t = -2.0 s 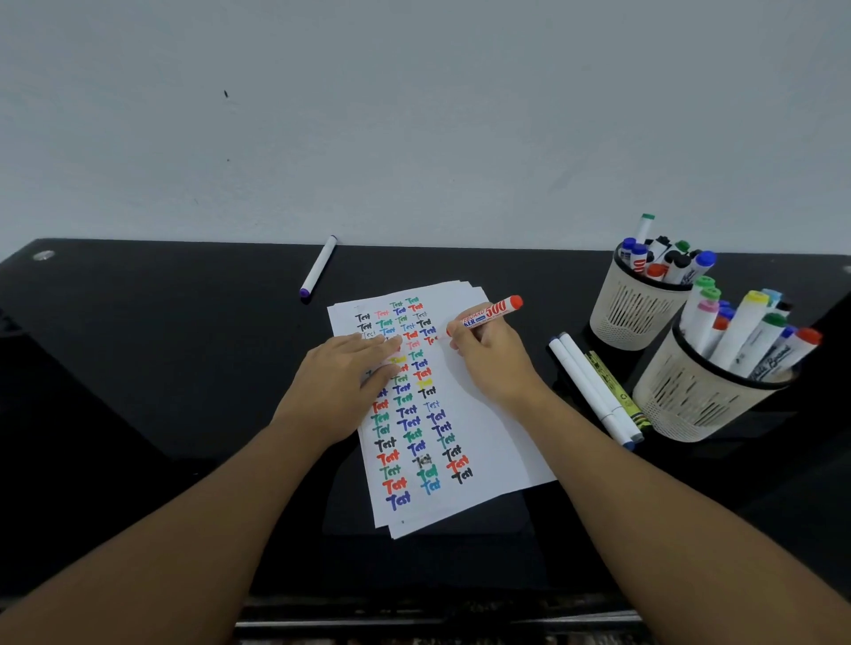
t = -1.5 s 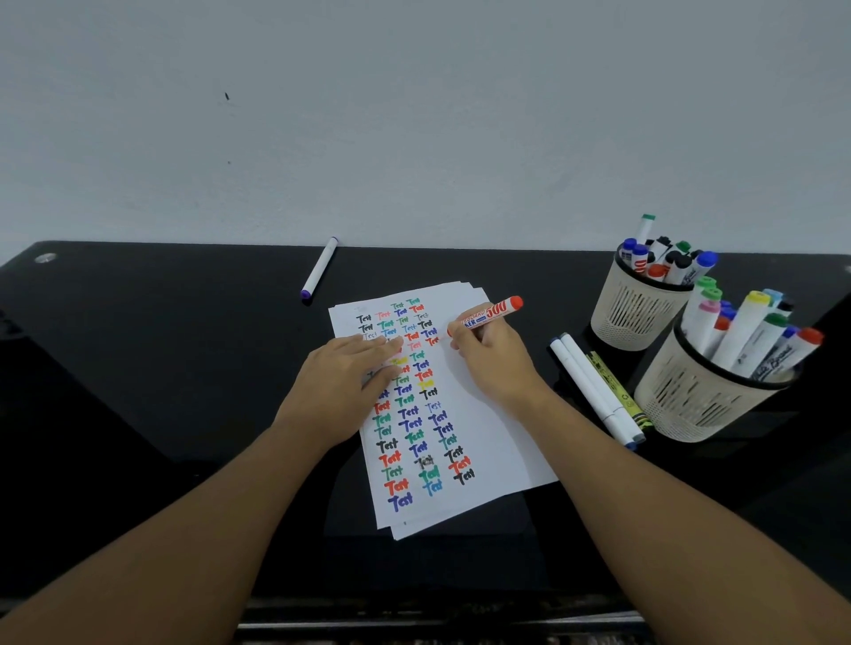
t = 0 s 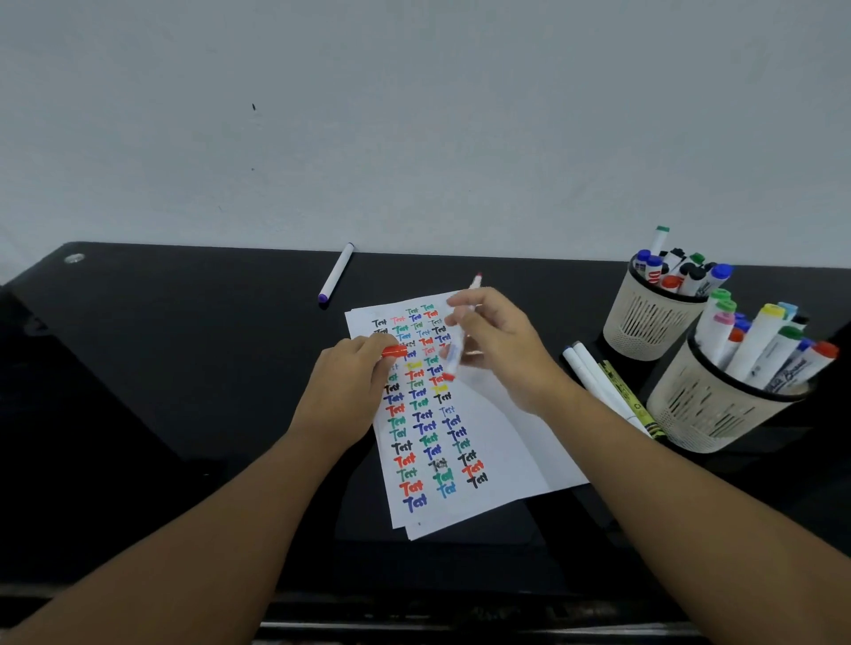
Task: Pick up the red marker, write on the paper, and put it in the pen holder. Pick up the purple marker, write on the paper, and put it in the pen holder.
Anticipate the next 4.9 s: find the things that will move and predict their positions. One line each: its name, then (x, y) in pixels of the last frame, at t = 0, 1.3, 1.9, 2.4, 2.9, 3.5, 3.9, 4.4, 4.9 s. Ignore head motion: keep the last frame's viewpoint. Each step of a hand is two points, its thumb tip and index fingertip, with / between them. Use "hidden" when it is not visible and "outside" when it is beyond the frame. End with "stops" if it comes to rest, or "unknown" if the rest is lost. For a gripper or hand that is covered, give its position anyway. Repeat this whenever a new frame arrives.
red marker: (461, 328) (455, 353) (442, 346) (466, 353) (494, 307) (673, 186) (718, 211) (701, 238) (688, 244)
left hand: (391, 354)/(392, 337) (394, 357)/(396, 344) (407, 363)/(390, 318) (419, 372)/(393, 337) (427, 381)/(399, 340) stops
right hand: (462, 309)/(451, 302) (448, 358)/(439, 342) (434, 351)/(420, 313) (448, 356)/(427, 317) (495, 328)/(480, 296) (649, 188)/(667, 190) (695, 212)/(709, 227) (699, 230)/(724, 199) (680, 232)/(690, 216)

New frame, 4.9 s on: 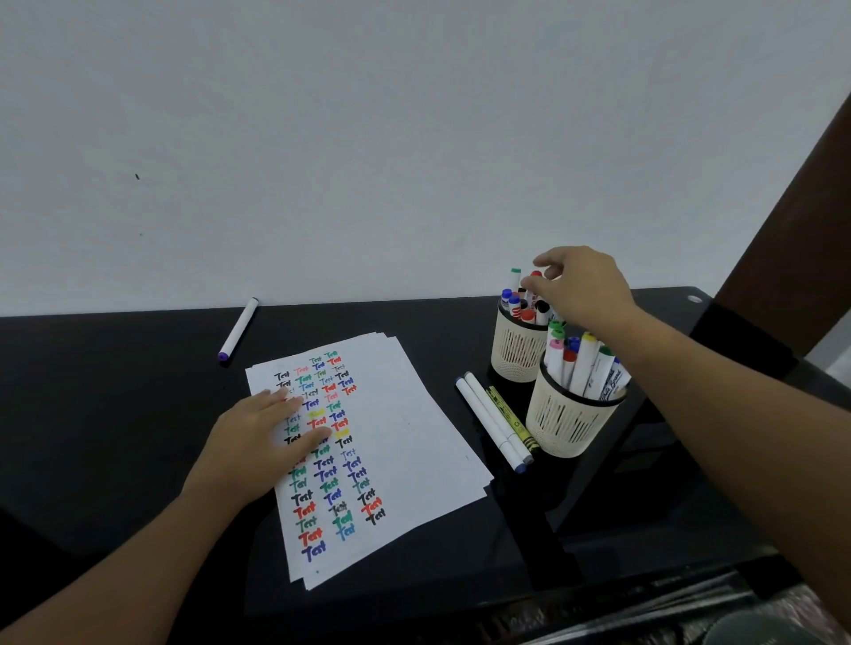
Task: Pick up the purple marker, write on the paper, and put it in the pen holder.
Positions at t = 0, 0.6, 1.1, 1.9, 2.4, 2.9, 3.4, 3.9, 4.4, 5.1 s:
purple marker: (239, 328) (239, 328) (234, 329) (333, 351) (360, 393) (391, 378) (370, 357) (400, 370) stops
left hand: (327, 433)/(298, 395) (316, 419)/(275, 391) (312, 417)/(282, 406) (305, 409)/(267, 373) (299, 414)/(298, 392) (292, 409)/(289, 392) (309, 418)/(319, 394) (321, 422)/(318, 393) stops
right hand: (525, 274)/(534, 261) (350, 333)/(338, 317) (258, 348)/(215, 337) (305, 358)/(307, 360) (312, 405)/(305, 386) (375, 368)/(359, 366) (368, 360)/(369, 361) (362, 375)/(371, 389) (360, 379)/(357, 387) (365, 378)/(366, 388)

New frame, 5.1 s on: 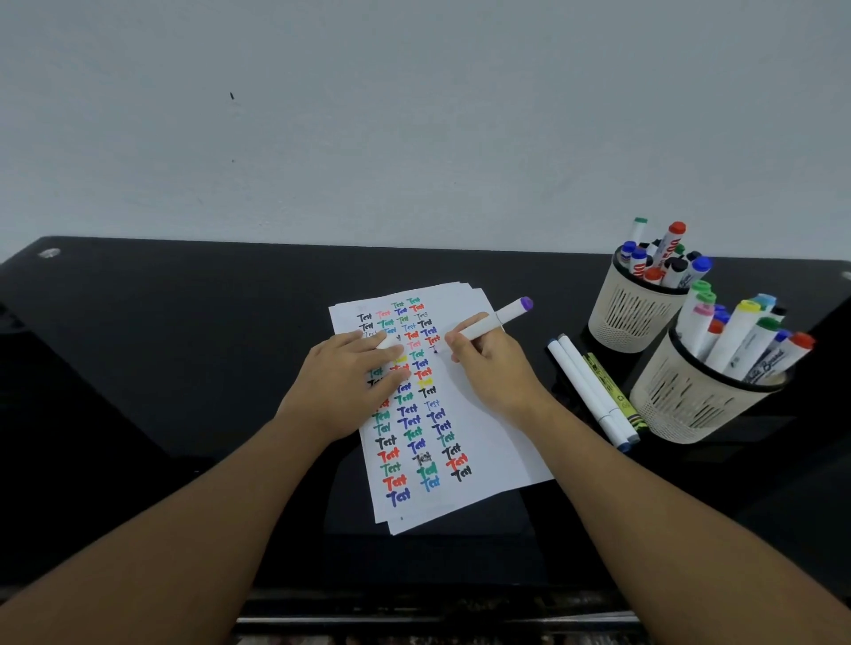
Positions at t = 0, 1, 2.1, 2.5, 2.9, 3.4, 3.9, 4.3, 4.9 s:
purple marker: (487, 323) (489, 323) (497, 329) (464, 331) (489, 323) (463, 341) (453, 352) (460, 358) (452, 349)
left hand: (404, 370)/(399, 341) (405, 369)/(398, 340) (398, 362)/(375, 309) (382, 346)/(377, 330) (381, 341)/(381, 324) (390, 340)/(389, 325) (406, 353)/(410, 334) (405, 358)/(413, 338) (412, 356)/(395, 299)
right hand: (453, 329)/(453, 339) (457, 327)/(457, 338) (469, 320)/(465, 314) (471, 331)/(464, 290) (474, 304)/(491, 276) (458, 340)/(446, 323) (441, 353)/(430, 333) (446, 364)/(444, 325) (449, 349)/(429, 311)

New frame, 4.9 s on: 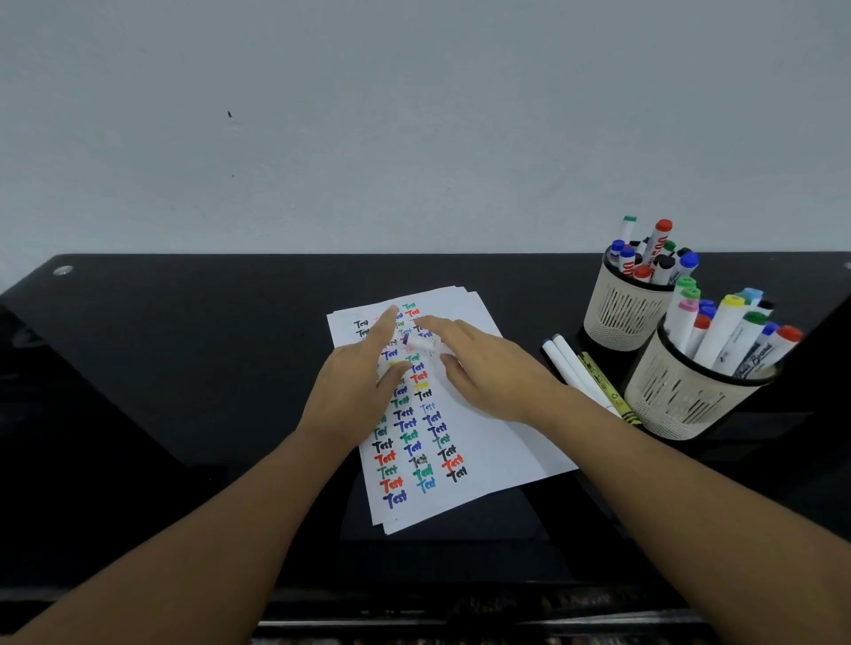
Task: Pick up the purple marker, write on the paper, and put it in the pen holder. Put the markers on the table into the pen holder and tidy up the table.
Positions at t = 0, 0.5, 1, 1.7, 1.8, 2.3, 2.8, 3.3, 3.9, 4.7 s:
purple marker: (445, 351) (452, 354) (476, 343) (504, 321) (510, 313) (674, 177) (688, 213) (671, 232) (684, 247) (701, 268)
left hand: (407, 359)/(389, 304) (422, 369)/(397, 340) (423, 370)/(398, 332) (426, 421)/(396, 360) stops
right hand: (442, 352)/(422, 315) (444, 357)/(422, 323) (485, 332)/(461, 309) (485, 335)/(495, 327) (489, 326)/(501, 314) (658, 180)/(678, 175) (680, 202)/(684, 222) (661, 219)/(674, 220) (664, 198)/(690, 180) (566, 387)/(570, 352)

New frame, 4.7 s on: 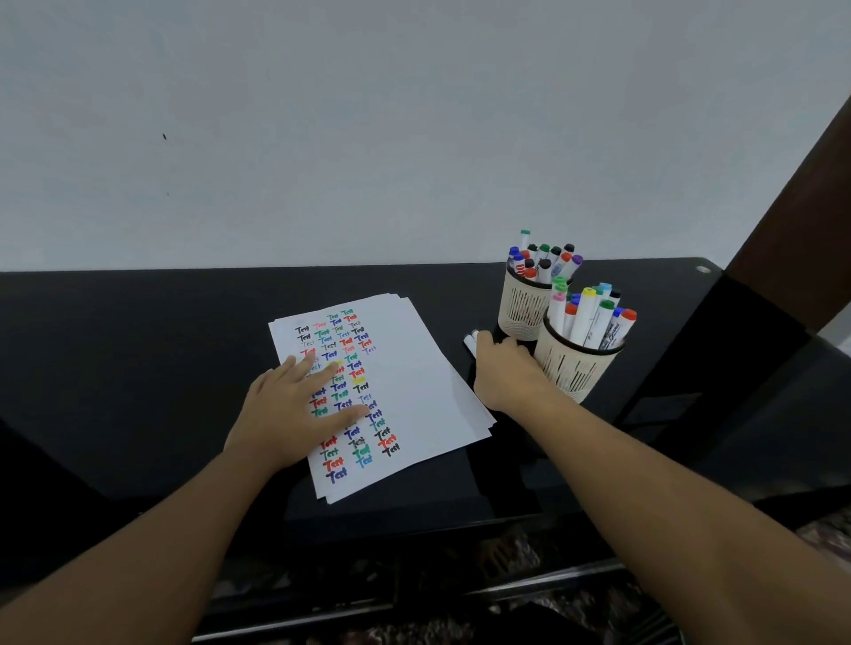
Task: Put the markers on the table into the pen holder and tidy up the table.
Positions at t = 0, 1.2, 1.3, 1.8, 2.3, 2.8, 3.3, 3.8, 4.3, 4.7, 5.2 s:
bunch of white and yellow markers: (492, 366) (471, 345) (486, 351) (661, 448) (780, 570) outside outside hidden hidden hidden hidden
left hand: (362, 408)/(333, 359) (366, 398)/(346, 356) (386, 390)/(371, 351) (661, 489)/(638, 434) outside/(834, 526) (817, 548)/(791, 499) (531, 424)/(524, 399) (312, 383)/(270, 373) (327, 392)/(301, 357) (329, 401)/(299, 366) (330, 402)/(306, 367)
right hand: (482, 371)/(484, 343) (465, 336)/(470, 342) (481, 341)/(482, 347) (709, 458)/(705, 463) outside (845, 573)/(842, 566) (607, 419)/(601, 421) (434, 378)/(454, 351) (427, 399)/(449, 375) (430, 387)/(444, 373) (436, 388)/(442, 365)

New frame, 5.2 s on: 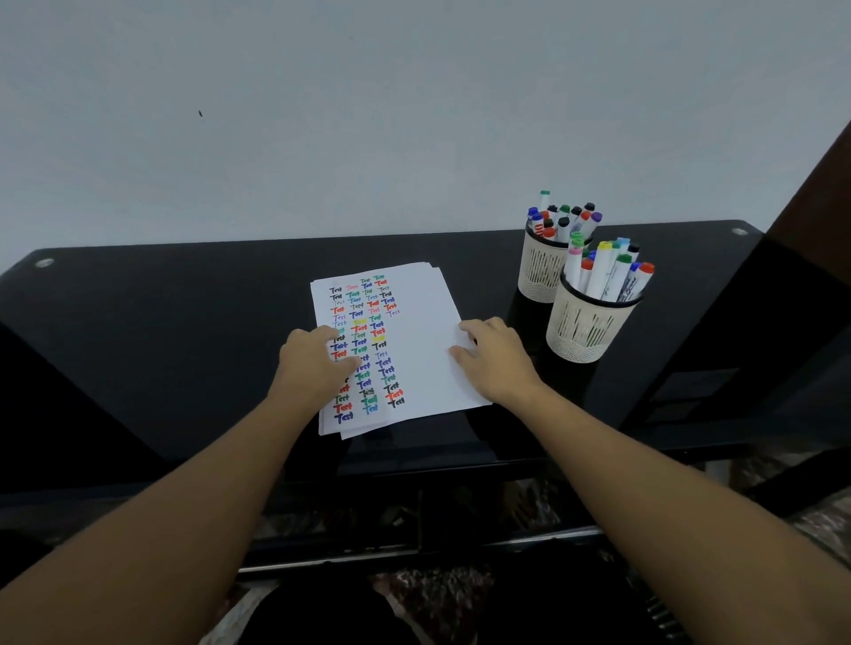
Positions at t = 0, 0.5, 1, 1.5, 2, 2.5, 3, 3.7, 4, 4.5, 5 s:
beige pen holder with bright markers: (589, 321) (589, 321) (586, 319) (490, 282) (352, 269) (349, 276) stops
beige pen holder with dark markers: (543, 267) (543, 267) (543, 267) (543, 267) (543, 267) (543, 267) (543, 267) (550, 265) (536, 266) (440, 257) (424, 261)
left hand: (356, 357)/(333, 326) (418, 358)/(386, 340) (411, 367)/(372, 320) (386, 382)/(352, 329) stops
right hand: (455, 345)/(461, 325) (551, 352)/(621, 335) (554, 339)/(614, 308) (463, 308)/(510, 275) (344, 297)/(374, 255) (347, 300)/(380, 259) (489, 304)/(516, 287) (524, 279)/(580, 260) (512, 280)/(559, 263) (422, 279)/(462, 249) (408, 285)/(446, 254)

